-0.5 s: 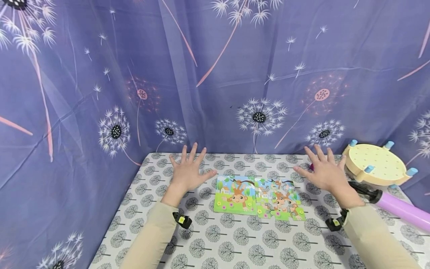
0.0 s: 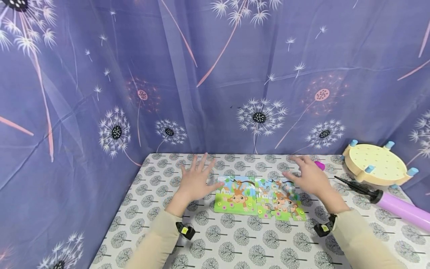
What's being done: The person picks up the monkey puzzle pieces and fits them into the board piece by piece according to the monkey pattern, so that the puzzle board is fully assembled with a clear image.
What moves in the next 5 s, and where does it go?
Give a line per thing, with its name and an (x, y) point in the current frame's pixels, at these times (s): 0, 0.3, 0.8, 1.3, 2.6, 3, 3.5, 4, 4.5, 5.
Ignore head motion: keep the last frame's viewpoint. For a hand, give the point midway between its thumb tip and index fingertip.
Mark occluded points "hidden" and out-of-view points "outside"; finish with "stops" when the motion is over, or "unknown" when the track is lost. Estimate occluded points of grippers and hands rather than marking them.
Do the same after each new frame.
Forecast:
puzzle corner piece with sky and leaves: (263, 184) (263, 184) (263, 184) (262, 182) (251, 182) (235, 183) (226, 182) stops
left hand: (222, 170) (229, 180) (234, 197) (233, 199) stops
right hand: (288, 165) (275, 176) (264, 184) (264, 184) (256, 178) (241, 180) (233, 180) (234, 179) (264, 175) (279, 180)

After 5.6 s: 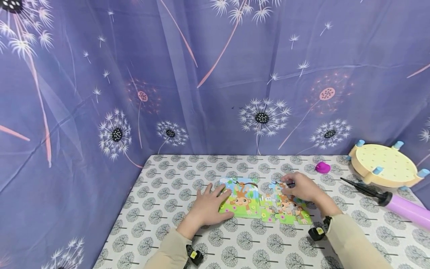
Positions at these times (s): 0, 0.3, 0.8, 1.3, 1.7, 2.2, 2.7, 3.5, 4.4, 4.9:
puzzle edge piece with monkey tail: (278, 186) (278, 186) (278, 186) (278, 185) (269, 183) (247, 183) (239, 184) stops
right hand: (282, 186) (283, 186) (285, 186) (286, 184) (276, 181) (255, 181) (246, 182) (255, 180) (296, 186) (295, 188)

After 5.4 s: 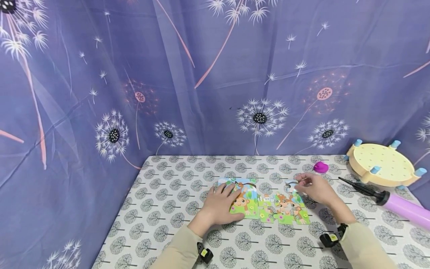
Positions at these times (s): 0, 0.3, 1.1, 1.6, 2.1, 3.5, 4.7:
puzzle corner piece with dark branch: (292, 186) (293, 186) (273, 183) (252, 185) stops
right hand: (297, 185) (298, 183) (279, 180) (260, 182) (255, 184) (270, 196) (269, 201)

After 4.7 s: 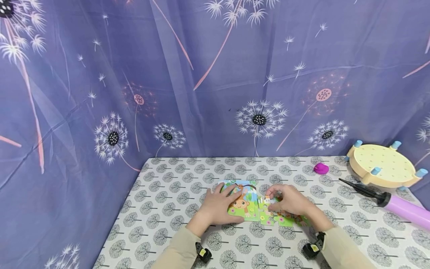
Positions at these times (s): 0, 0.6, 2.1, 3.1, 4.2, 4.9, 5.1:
puzzle edge piece with white fence: (265, 201) (265, 201) (226, 196) (225, 196) hidden hidden hidden
left hand: (245, 204) (232, 203) (228, 202) unknown
right hand: (269, 203) (271, 201) (231, 195) (246, 190) (286, 205) stops

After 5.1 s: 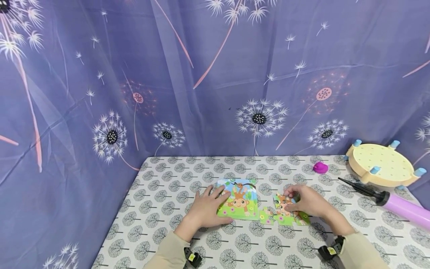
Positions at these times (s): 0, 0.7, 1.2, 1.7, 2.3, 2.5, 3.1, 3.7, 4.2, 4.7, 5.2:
puzzle piece with monkey face: (283, 201) (284, 201) (284, 200) (282, 202) (277, 204) (277, 204) (277, 203) (278, 205) (276, 206) (265, 200) (243, 199)
right hand: (286, 204) (287, 204) (288, 204) (288, 202) (281, 204) (280, 204) (282, 206) (283, 208) (279, 204) (268, 194) (249, 193)

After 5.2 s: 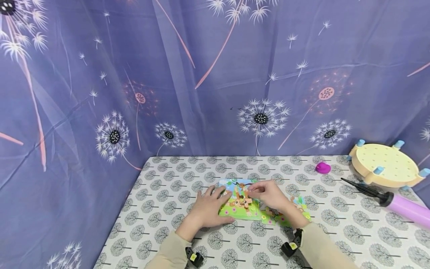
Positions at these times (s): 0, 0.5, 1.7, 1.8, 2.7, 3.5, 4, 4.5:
right hand: (250, 193) (243, 193) (253, 191) (257, 191) (297, 194) (301, 202) stops

